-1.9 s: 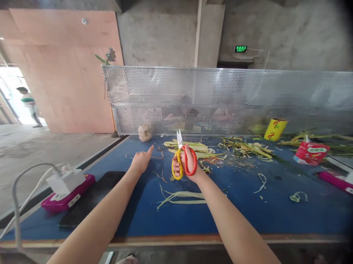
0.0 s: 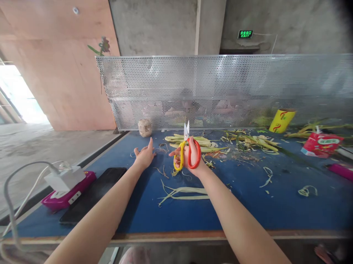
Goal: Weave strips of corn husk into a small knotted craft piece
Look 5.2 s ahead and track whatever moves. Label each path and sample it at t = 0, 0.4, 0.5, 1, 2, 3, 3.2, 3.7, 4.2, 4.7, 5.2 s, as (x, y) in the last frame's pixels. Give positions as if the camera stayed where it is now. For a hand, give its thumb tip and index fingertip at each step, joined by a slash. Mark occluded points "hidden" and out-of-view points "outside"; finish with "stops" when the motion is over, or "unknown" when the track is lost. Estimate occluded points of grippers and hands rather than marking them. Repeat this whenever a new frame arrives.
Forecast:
red and yellow scissors: (186, 151) (187, 150) (186, 151) (185, 152) (184, 152) (185, 149) (182, 152) (175, 156) (176, 156) (180, 154) (179, 155)
piece of thin twine: (158, 150) (157, 149) (157, 148) (156, 147) (153, 145) (153, 139) (165, 137) (168, 141) (162, 144) (160, 147) (153, 145)
left hand: (154, 153)/(154, 138) (153, 149)/(152, 137) (153, 148)/(152, 136) (156, 147)/(150, 134) (150, 144)/(144, 136) (153, 114)/(151, 108) (158, 119)/(156, 113) (165, 129)/(163, 123) (161, 144)/(155, 135) (162, 147)/(154, 136) (152, 144)/(146, 135)
right hand: (192, 135)/(180, 149) (191, 135)/(181, 149) (191, 135)/(181, 149) (188, 136)/(179, 151) (188, 136)/(178, 151) (191, 135)/(177, 148) (195, 136)/(177, 149) (190, 140)/(168, 157) (190, 141)/(170, 156) (193, 139)/(173, 154) (191, 141)/(170, 157)

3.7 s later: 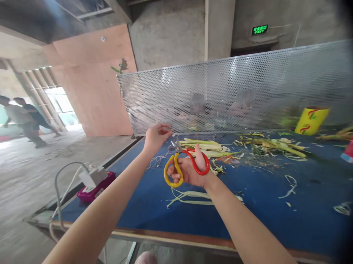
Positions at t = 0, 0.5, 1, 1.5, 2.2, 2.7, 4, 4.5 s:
red and yellow scissors: (182, 160) (184, 159) (187, 158) (187, 158) (186, 161) (183, 162) (194, 157) (183, 171)
piece of thin twine: (170, 147) (171, 148) (171, 151) (167, 149) (165, 149) (164, 145) (164, 148) (161, 149)
left hand: (173, 133)/(171, 128) (169, 148)/(165, 139) (171, 151)/(164, 140) (162, 148)/(157, 139) (159, 149)/(155, 140) (159, 150)/(156, 141) (156, 150)/(151, 141) (158, 149)/(151, 140)
right hand: (197, 144)/(176, 160) (197, 145)/(177, 160) (201, 143)/(180, 158) (198, 145)/(178, 160) (197, 146)/(178, 162) (194, 147)/(174, 163) (208, 142)/(189, 159) (188, 151)/(177, 175)

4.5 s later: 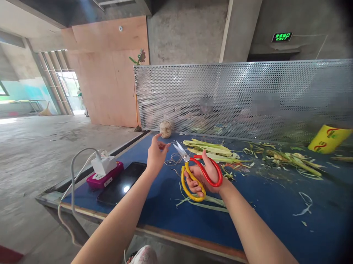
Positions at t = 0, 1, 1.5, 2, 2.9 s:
red and yellow scissors: (196, 171) (199, 169) (198, 169) (207, 182) (255, 185)
piece of thin twine: (173, 145) (176, 148) (175, 147) (183, 155) (182, 170)
left hand: (170, 145)/(164, 135) (173, 147)/(171, 136) (173, 146)/(169, 134) (184, 152)/(179, 132) (183, 157)/(182, 148)
right hand: (203, 151)/(190, 174) (202, 149)/(191, 174) (203, 149)/(192, 174) (218, 157)/(205, 186) (245, 178)/(263, 191)

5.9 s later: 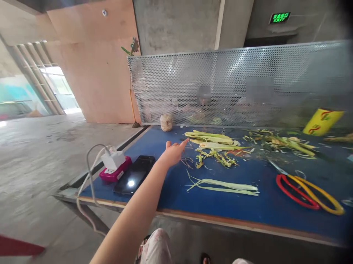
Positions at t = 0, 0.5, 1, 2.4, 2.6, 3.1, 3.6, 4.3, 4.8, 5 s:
bunch of pale corn husk strips: (225, 186) (225, 186) (225, 186) (225, 186) (225, 186) (219, 183) (217, 182) (231, 181) (236, 180) (235, 177)
piece of thin twine: (186, 161) (189, 161) (189, 159) (211, 165) (212, 165) (204, 158) (201, 160) (206, 165) (210, 169) (205, 171)
left hand: (179, 154)/(189, 140) (182, 157)/(193, 141) (183, 157)/(194, 142) (202, 178)/(199, 144) (205, 187)/(200, 148) (206, 184)/(213, 151) (199, 177)/(216, 165) (203, 170)/(219, 146) (219, 157)/(207, 135) (216, 152)/(207, 140)

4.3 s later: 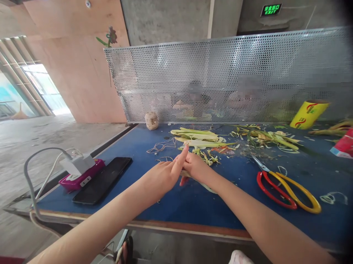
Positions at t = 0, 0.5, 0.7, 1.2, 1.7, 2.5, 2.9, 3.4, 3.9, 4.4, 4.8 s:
bunch of pale corn husk strips: (205, 186) (211, 185) (211, 180) (213, 146) (212, 128) (193, 154) (191, 156) (194, 156) (198, 159) (193, 153) (191, 153)
left hand: (174, 176)/(189, 149) (192, 161)/(182, 135) (190, 155)/(185, 140) (184, 161)/(187, 152) (218, 151)/(226, 142) (190, 149)/(184, 136) (189, 154)/(189, 143) (186, 156)/(182, 131) (184, 155)/(184, 132) (181, 156)/(181, 131) (181, 151)/(177, 128)
right hand: (177, 163)/(174, 168) (186, 155)/(184, 160) (186, 155)/(183, 160) (212, 122)/(207, 121) (216, 98)/(211, 102) (186, 143)/(182, 144) (187, 148)/(180, 147) (186, 146)/(179, 146) (187, 147)/(180, 147) (186, 155)/(181, 142) (183, 157)/(182, 143)

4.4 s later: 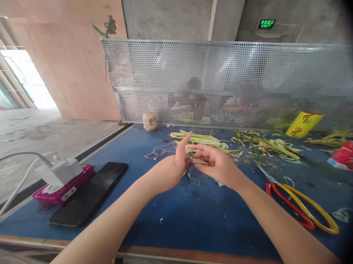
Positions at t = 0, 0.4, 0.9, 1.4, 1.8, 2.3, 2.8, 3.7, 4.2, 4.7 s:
bunch of pale corn husk strips: (203, 162) (201, 162) (214, 174) (213, 175) (214, 177) (212, 177) (212, 177) (215, 183) (214, 180) (212, 177)
left hand: (190, 165)/(189, 136) (191, 160)/(185, 133) (193, 160)/(187, 134) (173, 143)/(165, 126) (196, 161)/(187, 135) (196, 157)/(182, 139) (198, 165)/(182, 126) (197, 165)/(190, 135) (195, 160)/(179, 130) (195, 156)/(177, 131)
right hand: (195, 164)/(189, 148) (193, 167)/(191, 150) (195, 161)/(198, 158) (194, 163)/(196, 161) (193, 163)/(196, 160) (192, 162)/(196, 156) (192, 167)/(193, 149) (190, 169)/(190, 156) (191, 164)/(191, 155) (198, 155)/(199, 155)

